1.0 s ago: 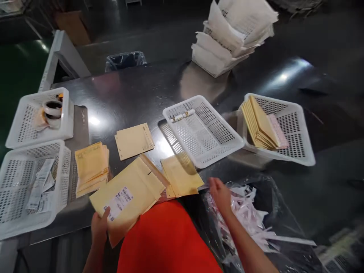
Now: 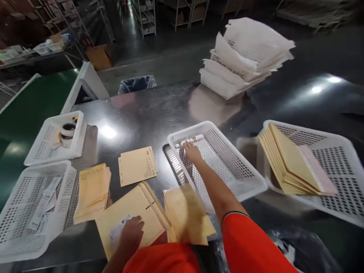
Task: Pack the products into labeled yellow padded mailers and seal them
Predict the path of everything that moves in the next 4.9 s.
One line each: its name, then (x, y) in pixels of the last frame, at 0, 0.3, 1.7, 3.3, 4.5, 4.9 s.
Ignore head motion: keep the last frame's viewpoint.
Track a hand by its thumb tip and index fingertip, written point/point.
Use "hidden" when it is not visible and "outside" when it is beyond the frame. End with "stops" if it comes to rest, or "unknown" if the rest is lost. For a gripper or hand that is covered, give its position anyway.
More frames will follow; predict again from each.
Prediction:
labeled yellow padded mailer: (130, 224) (132, 221) (126, 221) (123, 221) (122, 238) (130, 233)
small tan printed card: (138, 165) (138, 165) (138, 165) (136, 164) (161, 216) hidden
flat yellow envelope: (188, 214) (188, 214) (192, 220) (175, 223) (172, 203) (168, 212)
pale pink adhesive backing strip: hidden (155, 203) (152, 208) (149, 210) hidden hidden
left hand: (137, 230)/(142, 222) (146, 210)/(149, 210) (144, 217)/(145, 215) (137, 227)/(147, 210) (141, 248)/(151, 246) (150, 240)/(155, 239)
right hand: (188, 152)/(184, 146) (188, 150)/(187, 148) (205, 233)/(208, 242) (138, 160)/(139, 156) (168, 192)/(168, 192) (164, 211)/(160, 208)

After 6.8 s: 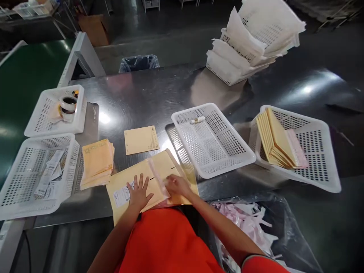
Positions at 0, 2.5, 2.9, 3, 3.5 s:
labeled yellow padded mailer: (166, 168) (166, 168) (166, 168) (156, 179) (142, 184)
pale pink adhesive backing strip: (158, 177) (166, 171) hidden hidden hidden
right hand: (174, 177)/(175, 179) (161, 176)/(165, 179) unknown

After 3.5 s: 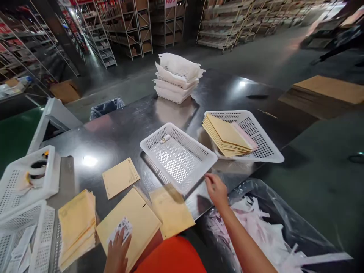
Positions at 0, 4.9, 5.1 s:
labeled yellow padded mailer: (129, 229) (120, 248) (120, 250)
flat yellow envelope: (172, 211) (169, 214) (165, 217)
left hand: (120, 262)/(130, 236) (143, 231)/(147, 226) (142, 243)/(148, 239)
right hand: (206, 180)/(203, 178) (172, 209)/(170, 195) (166, 207)/(162, 197)

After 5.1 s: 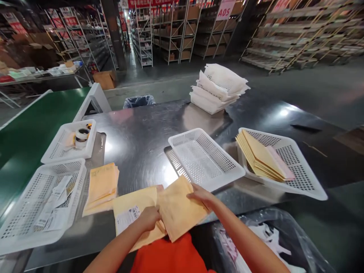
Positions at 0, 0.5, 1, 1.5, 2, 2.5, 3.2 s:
labeled yellow padded mailer: (138, 217) (146, 210) (156, 205) (142, 208) stops
flat yellow envelope: (181, 207) (182, 197) hidden hidden hidden hidden hidden
pale pink adhesive backing strip: hidden hidden hidden (165, 194) (176, 193) (171, 203) hidden
left hand: (156, 220)/(161, 220) (164, 218)/(168, 218) (171, 213)/(176, 212) (151, 213)/(158, 196) (155, 218)/(157, 198) (155, 220)/(158, 197) (157, 219)/(155, 195)

